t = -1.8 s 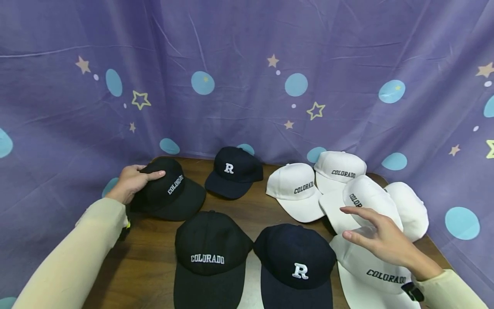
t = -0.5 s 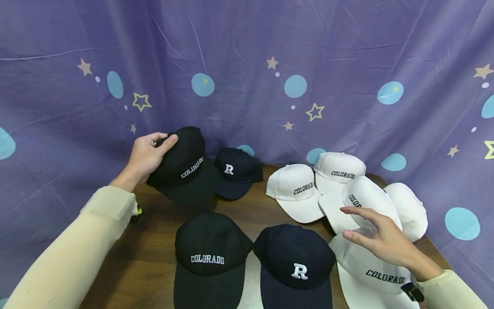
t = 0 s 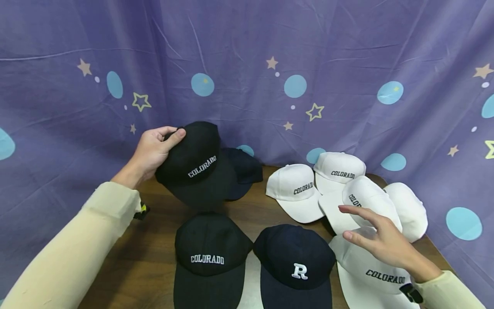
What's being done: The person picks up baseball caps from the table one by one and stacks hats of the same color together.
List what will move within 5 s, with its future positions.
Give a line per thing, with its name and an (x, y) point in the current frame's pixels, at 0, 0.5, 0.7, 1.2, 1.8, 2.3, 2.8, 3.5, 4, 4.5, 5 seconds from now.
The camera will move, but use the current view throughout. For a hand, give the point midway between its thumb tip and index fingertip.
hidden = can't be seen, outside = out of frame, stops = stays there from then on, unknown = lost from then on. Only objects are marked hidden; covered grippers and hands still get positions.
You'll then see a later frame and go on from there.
black COLORADO cap: (196, 164) (203, 183) (204, 193) (206, 215) (208, 237) (210, 251) (211, 257) stops
left hand: (181, 133) (195, 147) (199, 156) (203, 177) (209, 199) (210, 213) (211, 217) (211, 216) (214, 209) (220, 192) (223, 179)
right hand: (336, 220) (334, 222) (333, 222) (330, 223) (327, 225) (326, 225) (325, 227) (321, 226) (318, 226) (314, 227) (313, 230)

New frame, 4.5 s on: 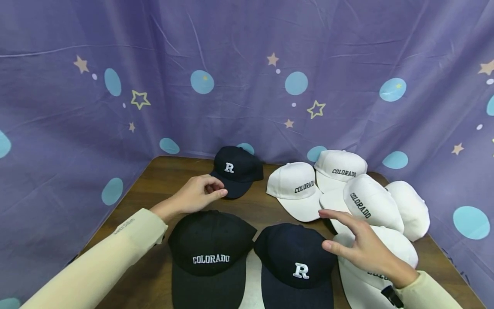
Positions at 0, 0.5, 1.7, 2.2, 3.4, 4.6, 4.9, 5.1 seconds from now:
navy cap with letter R: (235, 171) (235, 171) (241, 172) (240, 173) (235, 195) (236, 183) (243, 177) (251, 175)
left hand: (220, 192) (223, 177) (237, 162) (235, 161) (231, 176) (238, 156) (245, 148) (250, 145)

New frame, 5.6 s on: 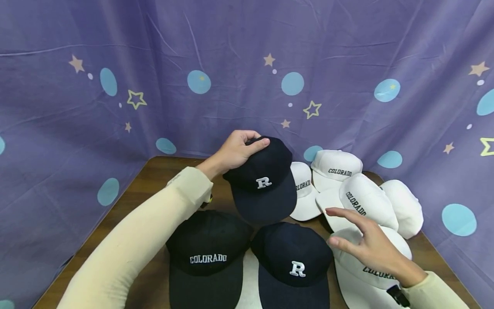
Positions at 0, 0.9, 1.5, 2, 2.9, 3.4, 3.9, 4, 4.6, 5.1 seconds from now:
navy cap with letter R: (261, 180) (283, 217) (294, 245) (296, 258) (299, 264) (300, 270) (298, 268) (296, 269) (292, 268) (291, 267)
left hand: (262, 147) (292, 180) (306, 207) (314, 225) (303, 226) (305, 232) (299, 230) (297, 230) (296, 227) (294, 220)
right hand: (323, 224) (333, 219) (338, 219) (338, 218) (337, 219) stops

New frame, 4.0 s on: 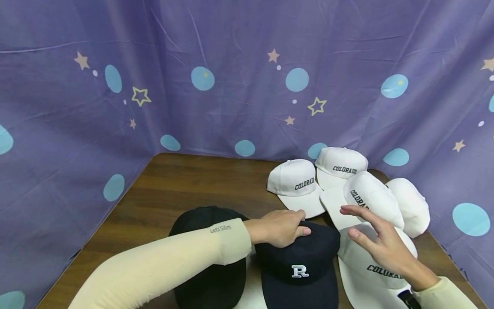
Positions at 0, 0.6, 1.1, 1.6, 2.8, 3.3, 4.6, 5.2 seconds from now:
left hand: (300, 228) (299, 225) (298, 218) (292, 207) (267, 189) (250, 187) (226, 190) (225, 192)
right hand: (340, 218) (338, 219) (338, 215) (345, 205) (363, 188) (365, 183) (380, 192) (384, 187)

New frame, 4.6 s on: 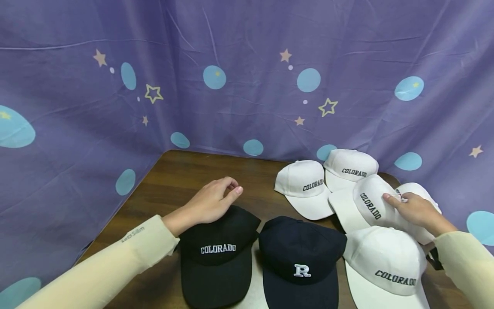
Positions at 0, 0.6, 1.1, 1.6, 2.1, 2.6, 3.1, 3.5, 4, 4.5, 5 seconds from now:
white COLORADO cap: (371, 204) (375, 205) (385, 186) (390, 174) (393, 175) (393, 183) (394, 192) (397, 214) (401, 236) (401, 252) (396, 266)
right hand: (391, 196) (395, 191) (400, 169) (412, 156) (415, 149) (415, 151) (412, 156) (409, 171) (406, 191) (405, 210) (396, 226)

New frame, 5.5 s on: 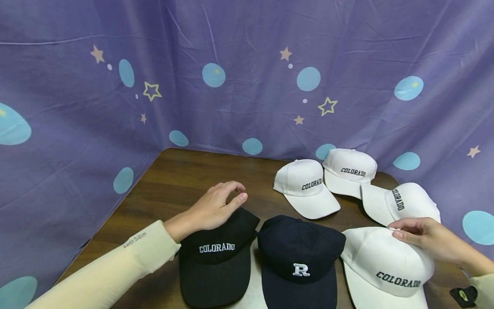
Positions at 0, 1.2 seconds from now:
right hand: (385, 232) (398, 214)

